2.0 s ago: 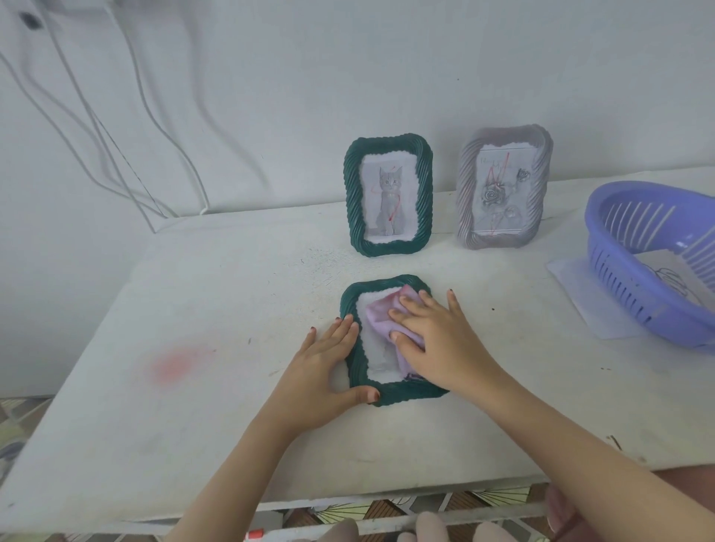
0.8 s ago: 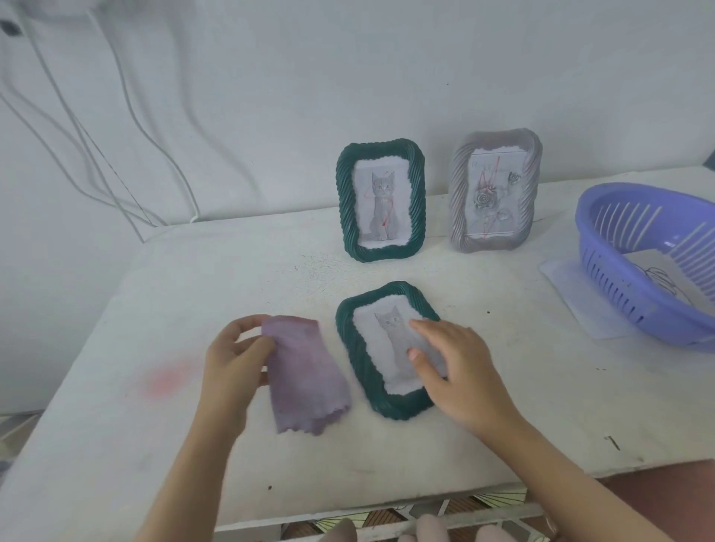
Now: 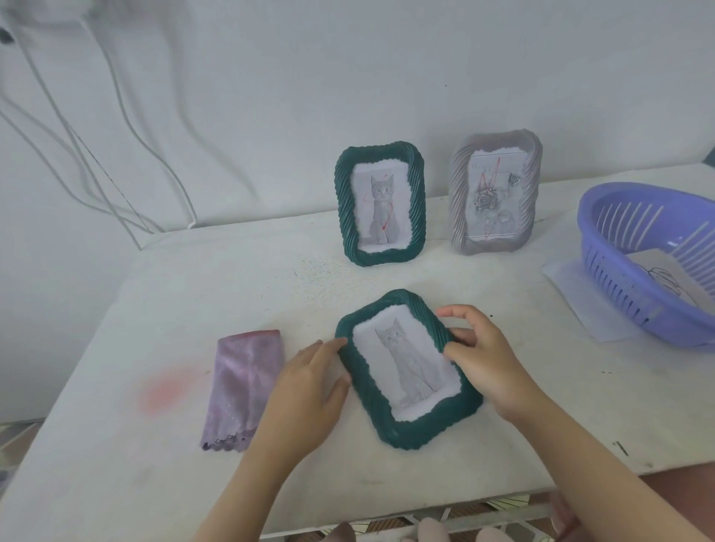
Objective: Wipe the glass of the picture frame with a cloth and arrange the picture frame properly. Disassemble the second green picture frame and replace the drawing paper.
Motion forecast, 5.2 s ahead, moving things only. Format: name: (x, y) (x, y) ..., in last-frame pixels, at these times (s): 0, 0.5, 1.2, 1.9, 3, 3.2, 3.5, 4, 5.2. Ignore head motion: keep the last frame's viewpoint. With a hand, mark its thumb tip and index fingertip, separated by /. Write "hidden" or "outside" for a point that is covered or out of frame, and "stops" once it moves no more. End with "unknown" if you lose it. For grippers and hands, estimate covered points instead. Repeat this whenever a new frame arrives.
green picture frame: (409, 368) (377, 324) (310, 259) (270, 222) stops
green picture frame: (381, 203) (381, 203) (381, 203) (381, 203) (381, 203) (381, 203) (384, 207) (408, 233) (401, 338)
cat drawing paper: (381, 204) (381, 204) (381, 204) (381, 204) (381, 204) (381, 204) (384, 208) (407, 233) hidden
left hand: (345, 372)/(347, 333) (329, 342)/(334, 286) (258, 272)/(250, 205) (219, 235)/(216, 175) (262, 244)/(266, 198) (340, 257)/(344, 208) (351, 260)/(347, 219) (362, 267)/(360, 239) (345, 315)/(352, 289)
right hand: (449, 347)/(431, 312) (425, 333)/(428, 273) (344, 213)/(343, 165) (295, 168)/(280, 152) (383, 225)/(375, 194) (415, 233)/(423, 191) (422, 228)/(426, 192) (450, 242)/(472, 207) (448, 327)/(448, 286)

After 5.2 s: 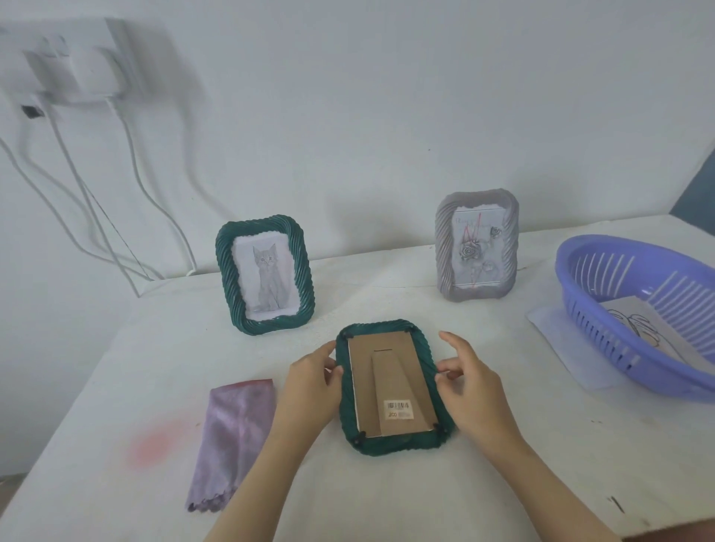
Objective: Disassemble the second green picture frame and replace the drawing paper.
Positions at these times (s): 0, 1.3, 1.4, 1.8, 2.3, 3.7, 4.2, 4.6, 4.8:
brown cardboard frame backing: (391, 383) (391, 387) (392, 388) (389, 384) (390, 386) (389, 385) (389, 380) (392, 375) (401, 370)
left hand: (338, 363)/(345, 338) (390, 409)/(355, 322) (390, 408)/(353, 321) (386, 403)/(355, 345) (378, 458)/(368, 437) (388, 431)/(350, 362) (391, 439)/(352, 361) (394, 440)/(354, 361) (399, 446)/(359, 369)
right hand: (438, 376)/(437, 334) (393, 399)/(400, 321) (394, 399)/(400, 321) (410, 392)/(410, 341) (432, 454)/(428, 420) (419, 389)/(418, 362) (421, 385)/(418, 362) (424, 387)/(415, 369) (435, 380)/(424, 363)

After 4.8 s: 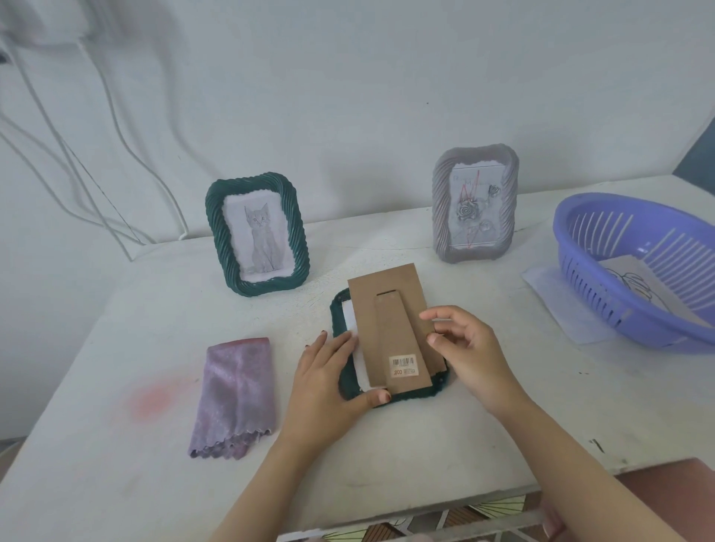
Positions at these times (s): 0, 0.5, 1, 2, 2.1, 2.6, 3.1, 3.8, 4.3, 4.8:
brown cardboard frame backing: (395, 326) (463, 319) (464, 328) (473, 325) stops
cat drawing paper: (354, 341) (354, 341) (354, 341) (383, 336) (383, 336) (386, 335) (387, 338) (419, 319) (500, 289) (567, 281)
purple plastic basket: (641, 269) (641, 269) (641, 269) (641, 269) (641, 269) (641, 269) (641, 269) (641, 269) (641, 269) (710, 257)
left hand: (392, 395)/(354, 327) (390, 392)/(356, 326) (388, 391)/(355, 326) (396, 405)/(356, 332) (395, 405)/(356, 332) (394, 407)/(356, 329) (394, 407)/(357, 330) (391, 330)/(390, 305) (462, 294)/(476, 274) (537, 289)/(541, 268)
right hand: (429, 335)/(418, 318) (501, 325)/(490, 305) (509, 327)/(504, 309) (414, 343)/(408, 321) (418, 342)/(409, 321) (425, 337)/(420, 313) (423, 340)/(424, 318) (455, 328)/(437, 301) (622, 304)/(606, 278) (692, 253)/(673, 236)

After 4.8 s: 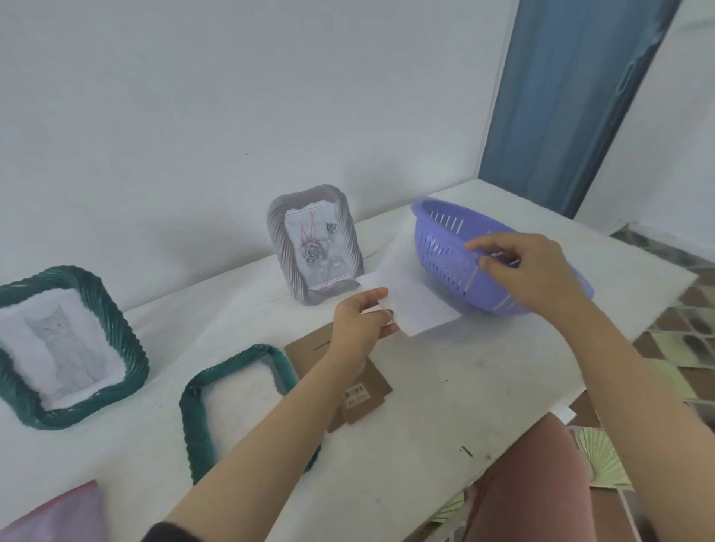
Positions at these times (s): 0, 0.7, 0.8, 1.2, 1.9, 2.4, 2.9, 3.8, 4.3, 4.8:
cat drawing paper: (409, 300) (432, 321) (426, 321) stops
leaf drawing paper: (462, 286) (462, 286) (462, 286) (469, 282) (482, 261) (381, 284) (262, 403) (189, 438) (176, 443) (101, 490)
purple plastic basket: (492, 259) (482, 265) (482, 266) (481, 268) stops
left hand: (386, 315)/(386, 293) (415, 325)/(409, 300) (410, 314)/(405, 289) (433, 286)/(424, 262) (433, 290)/(424, 257) (352, 277)/(343, 253) (238, 392)/(239, 366) (211, 442)/(205, 416) (217, 440)/(211, 416) (247, 506)/(185, 406)
right hand: (481, 257)/(465, 246) (454, 304)/(435, 292) (451, 304)/(434, 292) (479, 284)/(477, 265) (511, 262)/(498, 233) (405, 295)/(401, 267) (302, 397)/(296, 380) (270, 398)/(263, 370) (269, 401)/(261, 373) (320, 377)/(341, 330)

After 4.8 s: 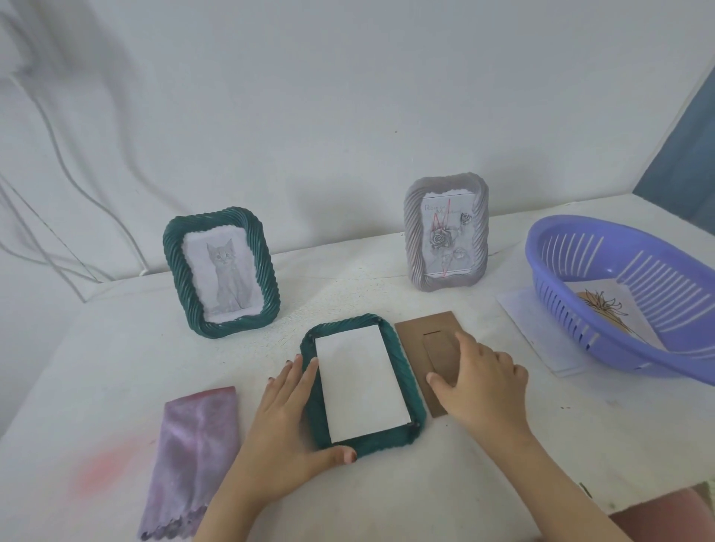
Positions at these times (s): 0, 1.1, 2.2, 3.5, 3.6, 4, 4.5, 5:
brown cardboard frame backing: (440, 360) (371, 370) (357, 386) (363, 386) (362, 385) (363, 385) (363, 386) (356, 387)
left hand: (360, 457)/(314, 351) (362, 466)/(315, 356) (358, 467)/(318, 362) (355, 377)/(313, 318) (357, 379)/(317, 318) (353, 377)/(323, 323) (354, 375)/(327, 328) (340, 424)/(343, 402)
right hand: (432, 363)/(460, 323) (381, 355)/(386, 334) (359, 365)/(368, 340) (362, 375)/(380, 303) (363, 376)/(377, 305) (362, 376)/(370, 316) (362, 374)/(371, 315) (392, 412)/(381, 375)

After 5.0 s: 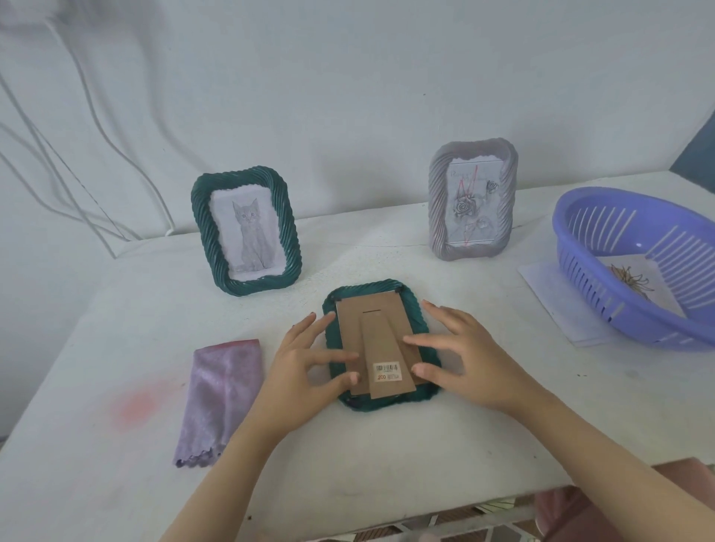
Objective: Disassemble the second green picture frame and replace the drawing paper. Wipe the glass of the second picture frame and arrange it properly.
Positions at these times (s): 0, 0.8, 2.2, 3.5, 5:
purple cloth: (221, 400) (221, 400) (221, 400) (258, 401) (382, 378)
green picture frame: (381, 344) (382, 345) (356, 327) (381, 354) (375, 350)
leaf drawing paper: hidden hidden (361, 325) (378, 349) (371, 334)
left hand: (360, 376)/(364, 356) (364, 396)/(358, 385) (332, 301)/(342, 309) (247, 370)/(242, 328) (371, 416)/(336, 326)
right hand: (410, 368)/(401, 334) (424, 382)/(409, 361) (455, 315)/(431, 303) (424, 358)/(414, 330) (384, 402)/(359, 375)

